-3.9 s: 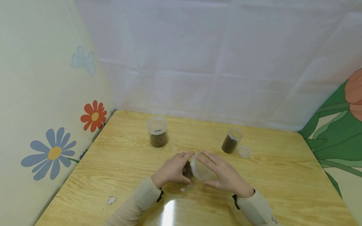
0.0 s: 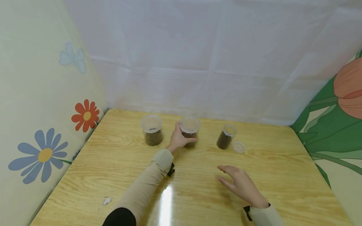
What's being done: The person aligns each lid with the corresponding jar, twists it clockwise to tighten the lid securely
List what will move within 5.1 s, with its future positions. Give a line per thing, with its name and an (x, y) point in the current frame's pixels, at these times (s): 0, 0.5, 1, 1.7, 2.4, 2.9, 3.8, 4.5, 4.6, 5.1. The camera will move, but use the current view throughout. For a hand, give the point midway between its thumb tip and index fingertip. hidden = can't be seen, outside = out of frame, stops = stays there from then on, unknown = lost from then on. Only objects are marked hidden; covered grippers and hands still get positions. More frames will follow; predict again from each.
left hand: (191, 130) (190, 132) (184, 135) (182, 152) (188, 159) (196, 159) (208, 154) (215, 148) (216, 147) (219, 145)
right hand: (220, 174) (221, 175) (221, 175) (222, 176) (227, 177) (233, 178) stops

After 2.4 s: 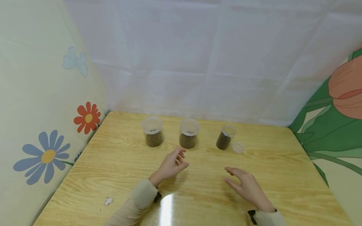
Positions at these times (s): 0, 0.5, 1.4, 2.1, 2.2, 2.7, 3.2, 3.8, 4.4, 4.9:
left hand: (189, 159) (196, 159) (208, 154) (215, 148) (215, 147) (219, 145) (225, 136) (229, 135) (231, 136) (231, 137)
right hand: (227, 176) (233, 177) (234, 177) (235, 178) (235, 177) (234, 177) (235, 177) (239, 178) (240, 177) (242, 164)

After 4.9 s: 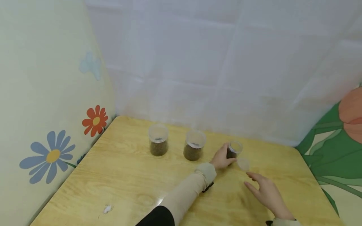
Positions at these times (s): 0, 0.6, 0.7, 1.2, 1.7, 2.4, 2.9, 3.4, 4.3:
right hand: (248, 180) (247, 167) (246, 166) (242, 163) (241, 164) (240, 165) (241, 166) (244, 167) (245, 168)

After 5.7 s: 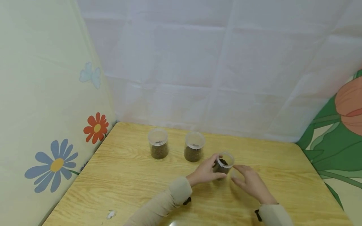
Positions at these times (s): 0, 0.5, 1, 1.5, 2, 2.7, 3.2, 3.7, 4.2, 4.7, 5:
narrow clear jar of dark contents: (223, 165) (216, 168) (208, 170) (200, 172) (192, 174) (185, 174) (185, 175) (187, 175) (189, 175) (192, 175) (193, 176)
small clear plastic lid: (238, 175) (231, 178) (224, 179) (219, 181) (214, 183) (210, 183) (210, 183) (213, 182) (217, 180) (219, 178) (218, 177)
left hand: (227, 166) (221, 168) (214, 171) (206, 173) (197, 176) (190, 176) (189, 178) (190, 177) (192, 179) (194, 179) (195, 180)
right hand: (235, 173) (230, 176) (223, 178) (219, 180) (214, 183) (209, 183) (209, 183) (212, 181) (215, 181) (216, 178) (215, 177)

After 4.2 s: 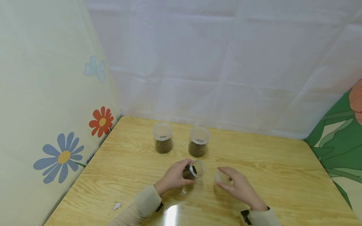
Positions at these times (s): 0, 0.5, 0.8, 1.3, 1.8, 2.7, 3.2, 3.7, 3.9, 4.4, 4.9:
small clear plastic lid: (221, 177) (222, 175) (221, 174) (214, 174) (209, 173) stops
right hand: (219, 177) (220, 175) (219, 173) (211, 173) (206, 173) (204, 172) (202, 174) (203, 173) (203, 173) (203, 172) (205, 171)

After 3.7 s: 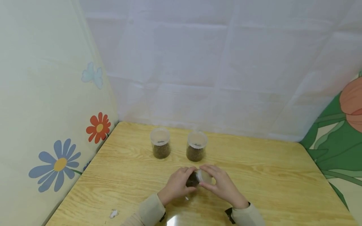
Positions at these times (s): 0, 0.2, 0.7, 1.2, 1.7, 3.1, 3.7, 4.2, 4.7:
right hand: (201, 177) (201, 177) (201, 176) (203, 174) (203, 173) (207, 176) (210, 182) (209, 180) (208, 178)

